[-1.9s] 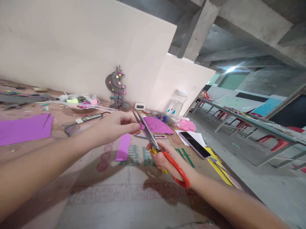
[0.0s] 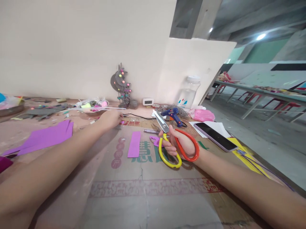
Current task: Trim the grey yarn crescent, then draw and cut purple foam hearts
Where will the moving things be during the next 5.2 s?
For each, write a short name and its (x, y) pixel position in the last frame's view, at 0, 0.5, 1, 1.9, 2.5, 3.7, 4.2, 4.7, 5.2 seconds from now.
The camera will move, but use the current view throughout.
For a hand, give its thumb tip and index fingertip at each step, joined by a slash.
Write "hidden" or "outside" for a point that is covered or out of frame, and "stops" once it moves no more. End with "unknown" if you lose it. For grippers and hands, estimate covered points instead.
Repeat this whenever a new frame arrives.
scissors with red and yellow handles: (167, 132) (181, 126) (182, 124) (170, 138) (172, 137) (181, 127) (164, 140) stops
purple foam sheet with drawn hearts: (155, 140) (157, 136) (159, 132) (151, 141) (158, 159) (147, 116) (147, 110) (145, 111) (144, 115)
right hand: (166, 125)/(162, 135) (189, 121)/(171, 134) (175, 127)/(169, 128) (160, 147)/(160, 136) (160, 146)/(160, 133) (169, 131)/(170, 125) (163, 146)/(158, 147) (161, 143)/(160, 145) (159, 143)/(161, 145)

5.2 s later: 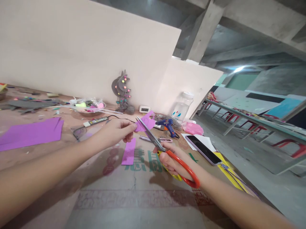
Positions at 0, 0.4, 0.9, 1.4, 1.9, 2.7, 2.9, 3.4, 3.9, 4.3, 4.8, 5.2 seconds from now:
purple foam sheet with drawn hearts: (145, 123) (146, 132) (144, 152) stops
small purple foam piece: hidden hidden (139, 118) (143, 126) stops
left hand: (140, 126)/(131, 137) (141, 126)/(131, 137) (137, 118)/(135, 132) (143, 127)/(140, 139) (143, 127)/(141, 140) (145, 128)/(142, 140) (145, 127)/(141, 141) (145, 127)/(141, 141) (145, 128)/(141, 141) (145, 128)/(141, 141) (145, 128)/(140, 140) (143, 127)/(138, 137)
right hand: (158, 152)/(157, 154) (159, 150)/(156, 152) (165, 161)/(155, 154) (165, 164)/(154, 157) (165, 163)/(154, 157) (164, 161)/(153, 156) (163, 161)/(155, 157) (165, 161)/(155, 157) (164, 161)/(155, 158) (164, 160)/(154, 157) stops

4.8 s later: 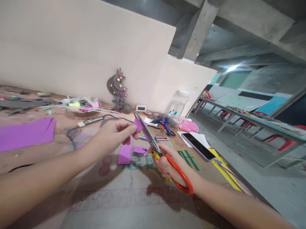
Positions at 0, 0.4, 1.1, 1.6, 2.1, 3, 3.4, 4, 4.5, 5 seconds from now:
small purple foam piece: (138, 125) (137, 125) (141, 131) (141, 132) (141, 132) (138, 129) (136, 128) (135, 126) (138, 123) (138, 127)
left hand: (140, 126)/(135, 138) (138, 126)/(134, 136) (138, 132)/(137, 139) (140, 135)/(138, 142) (140, 133)/(137, 141) (140, 128)/(135, 137) (138, 127)/(134, 136) (137, 125)/(134, 133) (140, 128)/(134, 135) (144, 135)/(146, 136)
right hand: (157, 156)/(149, 155) (157, 156)/(149, 155) (163, 162)/(147, 153) (162, 162)/(147, 154) (162, 161)/(148, 155) (161, 160)/(150, 156) (160, 160)/(149, 156) (158, 163)/(149, 156) (160, 161)/(149, 154) (164, 165)/(149, 158)

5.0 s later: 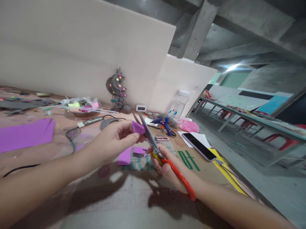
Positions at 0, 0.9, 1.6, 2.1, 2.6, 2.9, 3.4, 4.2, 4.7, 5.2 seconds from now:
left hand: (144, 136)/(146, 137) (141, 132)/(137, 138) (141, 132)/(138, 137) (140, 129)/(134, 137) (140, 126)/(136, 135) (140, 126)/(136, 135) (141, 129)/(136, 137) (144, 133)/(138, 141) (142, 132)/(137, 140) (139, 132)/(136, 140)

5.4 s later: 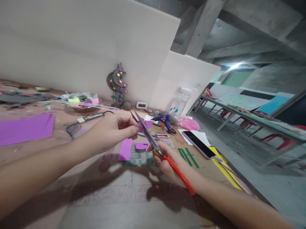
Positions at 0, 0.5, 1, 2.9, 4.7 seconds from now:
small purple foam piece: (144, 125) (144, 126) (145, 126) (138, 123) (140, 129)
left hand: (140, 128)/(137, 135) (136, 124)/(135, 132) (140, 123)/(142, 123) (143, 126)/(139, 136) (138, 128)/(133, 139)

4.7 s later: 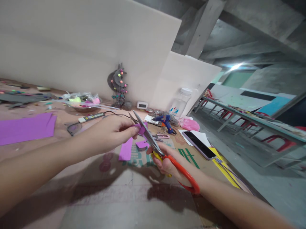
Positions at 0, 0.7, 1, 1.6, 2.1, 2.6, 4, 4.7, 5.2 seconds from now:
left hand: (139, 128)/(134, 138) (139, 127)/(134, 138) (138, 127)/(136, 136) (136, 125)/(129, 136) (136, 123)/(126, 135) (137, 121)/(127, 132) (143, 133)/(134, 140) (139, 128)/(134, 135) (140, 126)/(131, 135)

